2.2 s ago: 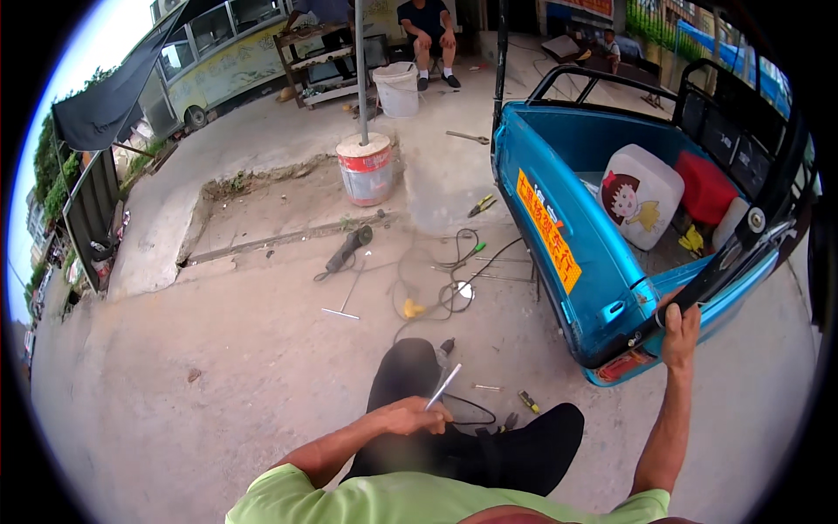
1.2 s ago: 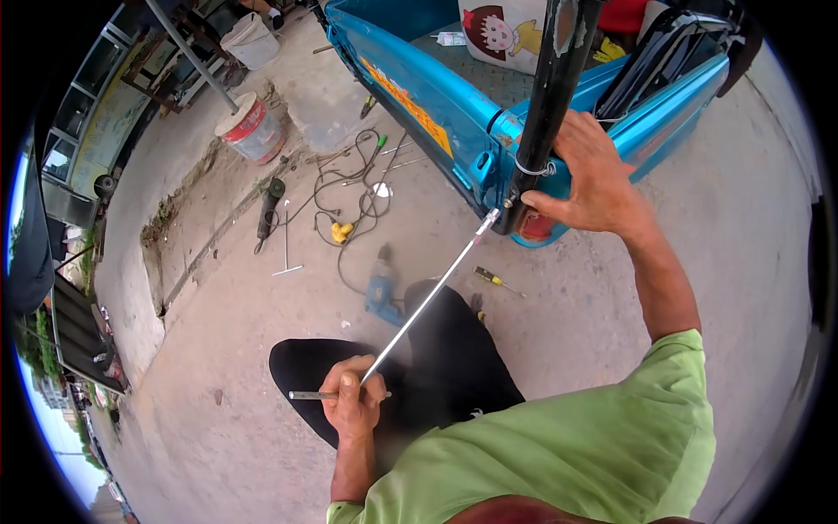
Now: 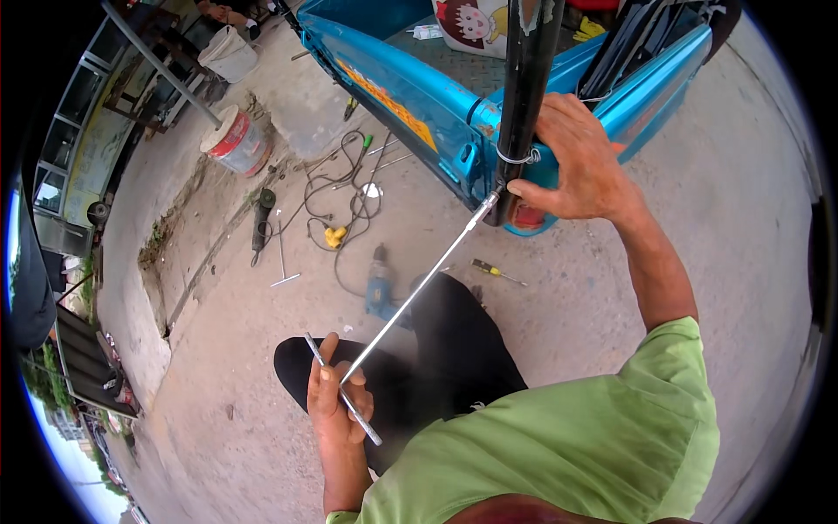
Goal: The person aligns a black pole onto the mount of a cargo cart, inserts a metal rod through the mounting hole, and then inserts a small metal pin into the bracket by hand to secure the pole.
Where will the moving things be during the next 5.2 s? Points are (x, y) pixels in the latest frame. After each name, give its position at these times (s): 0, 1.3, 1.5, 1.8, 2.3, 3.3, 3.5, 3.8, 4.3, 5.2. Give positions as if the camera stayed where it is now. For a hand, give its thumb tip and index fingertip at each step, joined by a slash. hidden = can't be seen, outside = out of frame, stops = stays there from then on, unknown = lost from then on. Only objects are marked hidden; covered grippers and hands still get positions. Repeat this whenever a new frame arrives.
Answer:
T-handle socket wrench: (409, 301) (402, 303) (397, 305) (401, 303) (401, 306) (406, 312) (407, 310) (395, 297) (376, 293) (392, 296)
left hand: (321, 369)/(332, 342) (320, 390)/(310, 361) (310, 401)/(319, 367) (327, 391)/(337, 374) (314, 377)/(346, 368) (321, 381)/(358, 379) (331, 379)/(305, 348) (305, 404)/(314, 361) (309, 374)/(327, 378) (331, 389)/(311, 352)

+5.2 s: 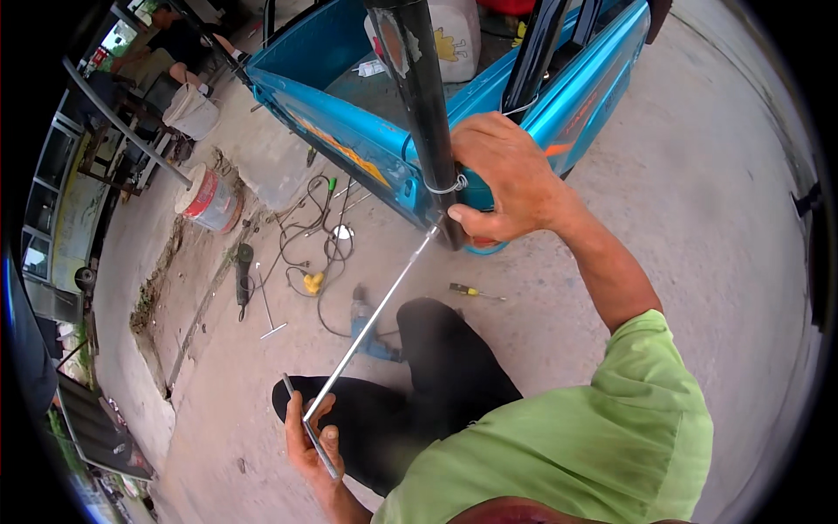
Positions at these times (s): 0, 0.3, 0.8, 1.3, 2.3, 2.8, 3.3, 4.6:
left hand: (318, 427)/(296, 395) (291, 398)/(332, 407) (299, 405)/(294, 384) (323, 431)/(336, 415) (304, 434)/(307, 402) (293, 410)/(323, 409) (300, 422)/(292, 395) (324, 438)/(316, 417)

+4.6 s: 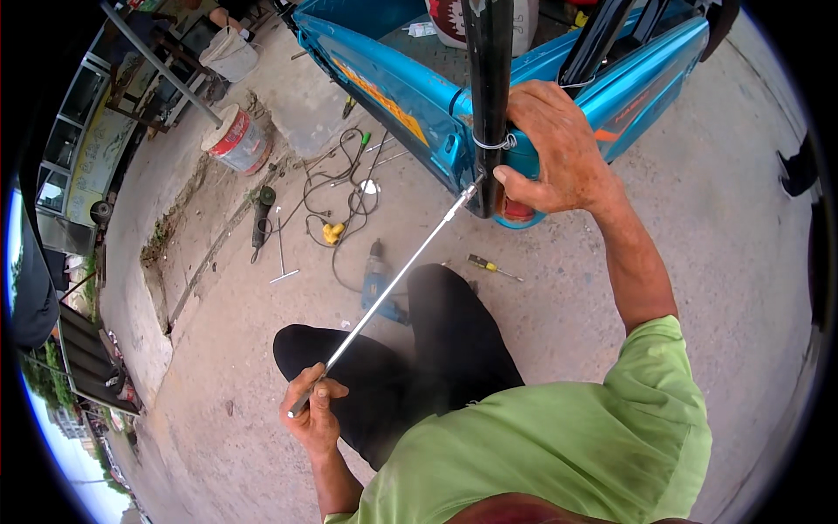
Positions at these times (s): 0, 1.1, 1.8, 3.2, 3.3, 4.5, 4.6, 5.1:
T-handle socket wrench: (386, 292) (385, 280) (403, 333) stops
left hand: (320, 388)/(316, 365) (373, 294)/(375, 298) (485, 188)/(465, 190) (475, 173)/(464, 199) (470, 172)/(473, 204) (481, 178)/(476, 207) (483, 182)/(462, 197) (470, 170)/(480, 202)

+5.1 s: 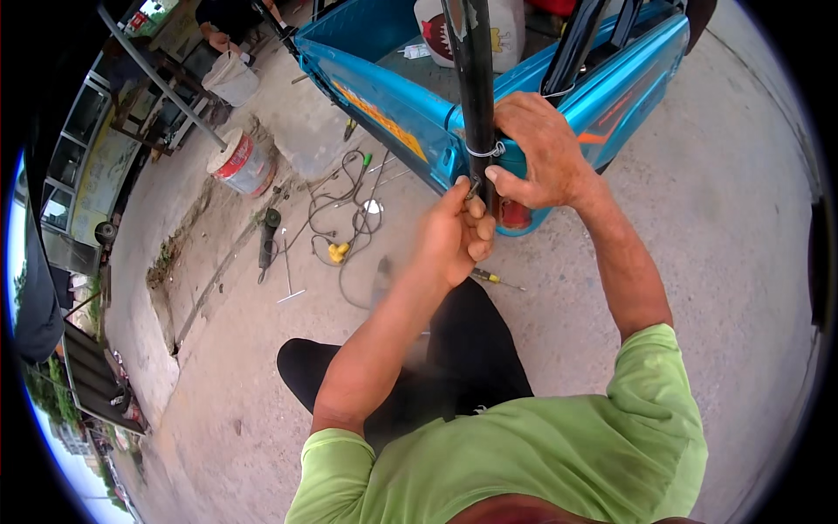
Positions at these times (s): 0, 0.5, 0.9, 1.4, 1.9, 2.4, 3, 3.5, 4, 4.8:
left hand: (467, 180)/(478, 209) (467, 178)/(477, 216) (468, 178)/(468, 206) (481, 193)/(459, 203) (481, 186)/(462, 203) (466, 182)/(475, 212) (474, 181)/(472, 214) (467, 181)/(479, 209) (468, 179)/(471, 216) (475, 185)/(470, 212)

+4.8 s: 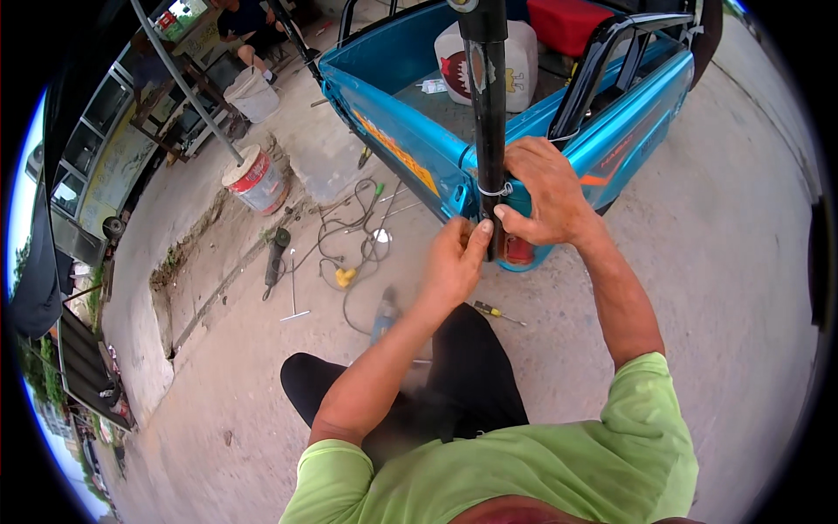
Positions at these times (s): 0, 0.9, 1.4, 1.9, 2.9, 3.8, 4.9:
left hand: (486, 221)/(479, 246) (484, 218)/(478, 242) (488, 220)/(477, 239) (487, 222)/(465, 241) (477, 220)/(470, 246) (471, 218)/(482, 247) (468, 215)/(472, 245)

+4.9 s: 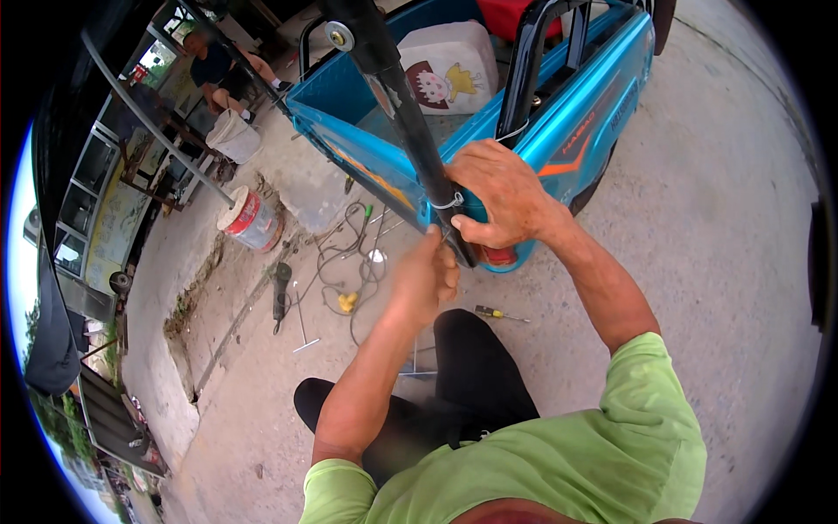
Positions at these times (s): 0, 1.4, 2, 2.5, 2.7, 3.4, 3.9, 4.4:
T-handle socket wrench: (415, 354) (415, 354) (415, 354) (415, 354) (415, 354) (306, 342) (313, 345) (377, 342)
left hand: (435, 229)/(443, 257) (450, 236)/(430, 252) (406, 261)/(404, 286) (398, 346)/(396, 351) (419, 365)/(413, 364) (411, 327)/(414, 330) (353, 376)/(355, 355) (345, 399)/(351, 381)
right hand: (464, 217)/(450, 176) (466, 218)/(450, 173) (465, 216)/(455, 175) (469, 214)/(454, 162) (458, 221)/(452, 174) (455, 219)/(458, 178) (450, 214)/(463, 164) (456, 226)/(463, 159)

